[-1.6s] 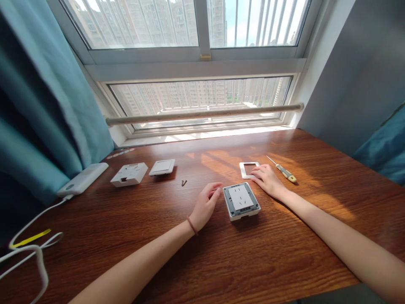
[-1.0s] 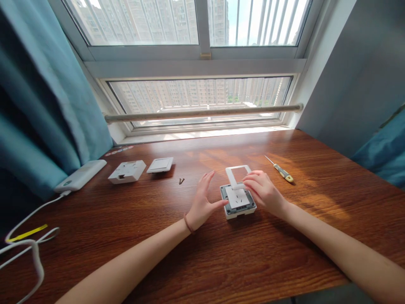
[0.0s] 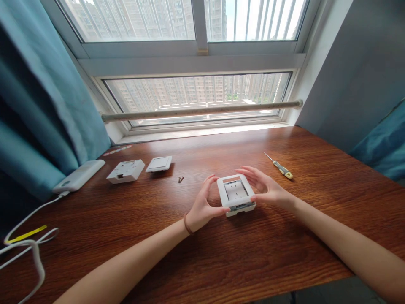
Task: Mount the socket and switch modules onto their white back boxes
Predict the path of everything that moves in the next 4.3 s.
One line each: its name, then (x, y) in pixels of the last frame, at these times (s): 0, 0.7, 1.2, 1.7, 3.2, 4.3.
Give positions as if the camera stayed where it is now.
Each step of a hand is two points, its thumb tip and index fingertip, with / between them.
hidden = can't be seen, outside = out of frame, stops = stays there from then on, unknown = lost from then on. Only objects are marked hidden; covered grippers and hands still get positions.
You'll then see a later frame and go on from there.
right hand: (251, 203)/(242, 168) (257, 207)/(243, 167) (256, 209)/(242, 170) (256, 209)/(242, 170) (258, 210)/(241, 173) (256, 215)/(241, 172)

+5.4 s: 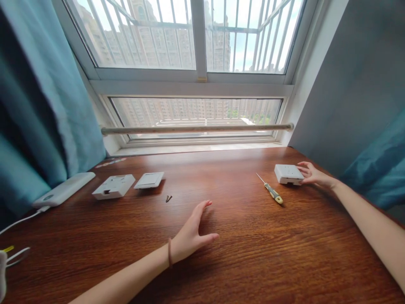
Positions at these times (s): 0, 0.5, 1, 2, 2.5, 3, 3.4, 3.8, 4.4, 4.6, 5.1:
empty white back box: (114, 186) (114, 186) (114, 186) (117, 188) (120, 180) (198, 196) (204, 205) (206, 208) (207, 211) stops
left hand: (216, 235)/(211, 202) (218, 240)/(213, 203) (218, 243)/(213, 206) (124, 195)/(97, 191) (97, 185)/(121, 182) (181, 196)/(202, 208) (196, 225)/(192, 192) (198, 226)/(196, 197) (198, 231)/(201, 201) (197, 230)/(201, 201) (201, 232)/(201, 201)
right hand: (301, 181)/(300, 165) (303, 180)/(297, 166) (313, 169)/(311, 158) (194, 234)/(186, 232) (195, 223)/(190, 220) (212, 193)/(209, 186) (215, 191)/(215, 192) (215, 194)/(214, 199) (217, 196)/(215, 204) (218, 196)/(217, 205) (220, 196)/(215, 199)

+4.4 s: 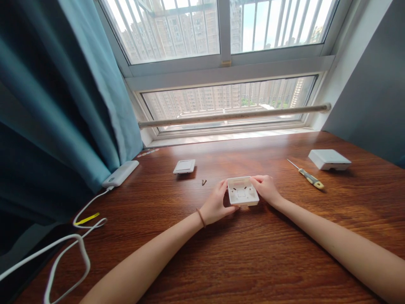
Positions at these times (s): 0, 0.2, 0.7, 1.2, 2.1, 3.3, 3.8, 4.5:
empty white back box: (243, 192) (243, 192) (246, 193) (247, 193) (240, 192) (228, 173) (232, 189) (165, 190)
left hand: (238, 208)/(238, 182) (236, 207)/(238, 182) (240, 209)/(237, 182) (240, 209)/(238, 181) (237, 207)/(230, 177) (229, 185)/(220, 163) (228, 207)/(222, 170) (166, 201)/(168, 179)
right hand: (251, 178)/(248, 186) (252, 178)/(250, 187) (253, 179)/(248, 182) (253, 179)/(248, 179) (247, 180)/(243, 178) (240, 187)/(237, 167) (235, 217)/(227, 185) (236, 202)/(233, 182)

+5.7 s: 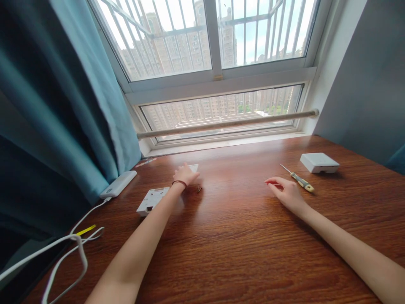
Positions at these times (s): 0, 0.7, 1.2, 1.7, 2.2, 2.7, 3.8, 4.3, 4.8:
gray and white switch module: (192, 170) (250, 195) (246, 199) (242, 199) (243, 199) (243, 199) (244, 200) stops
white switch cover frame: (192, 169) (250, 195) (246, 199) (242, 199) (243, 198) (244, 198) (266, 177) stops
left hand: (199, 173)/(188, 167) (252, 196)/(244, 178) (241, 196)/(239, 191) (240, 198)/(236, 192) (240, 197)/(237, 191) (233, 187)/(237, 191) (237, 196)/(237, 191) stops
right hand: (268, 185)/(266, 183) (256, 195)/(251, 195) (254, 197)/(250, 202) (255, 214)/(249, 192) (255, 212)/(249, 191) (255, 211)/(250, 194) (276, 186)/(272, 177) stops

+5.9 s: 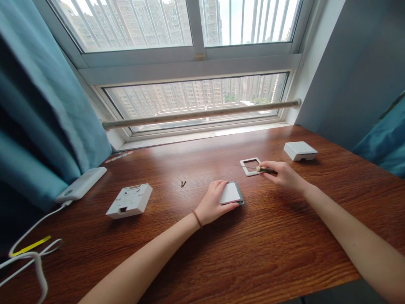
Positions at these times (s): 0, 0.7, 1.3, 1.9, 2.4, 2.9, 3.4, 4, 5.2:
yellow and gray screwdriver: (264, 170) (259, 174) (258, 177) (253, 181) (255, 183) (255, 185) (249, 183) (252, 187) (248, 185)
right hand: (262, 173)/(259, 170) (260, 187)/(256, 180) (258, 187)/(257, 184) (258, 187)/(256, 184) (254, 187)/(257, 190) (254, 188)/(258, 192) (255, 188)/(258, 187) (253, 187)/(260, 193) (253, 187)/(252, 189)

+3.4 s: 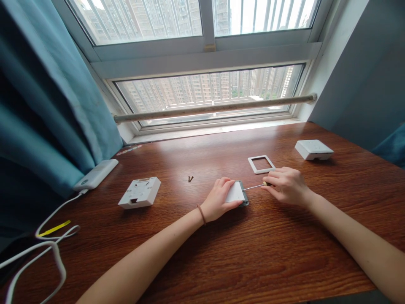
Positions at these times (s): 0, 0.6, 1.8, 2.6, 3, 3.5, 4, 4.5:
gray and white switch module: (235, 193) (235, 194) (237, 195) (243, 203) (247, 204) (247, 205) (245, 201) (242, 200)
yellow and gray screwdriver: (267, 183) (268, 186) (265, 184) (261, 194) (260, 195) (268, 186) (275, 153) (273, 156)
white switch rocker cap: (238, 191) (238, 191) (240, 192) (240, 184) (247, 190) (248, 187) (267, 162) (266, 164)
left hand: (243, 203)/(238, 183) (243, 203)/(239, 183) (245, 205)/(240, 185) (239, 196)/(240, 184) (241, 199)/(243, 191) (243, 197)/(241, 184) (248, 214)/(243, 189) (239, 213)/(239, 191)
right hand: (264, 187)/(267, 186) (262, 186)/(268, 192) (261, 185)/(261, 187) (257, 191)/(266, 203) (256, 191)/(264, 204) (255, 188)/(257, 192) (266, 154)/(267, 156) (268, 159)/(268, 159)

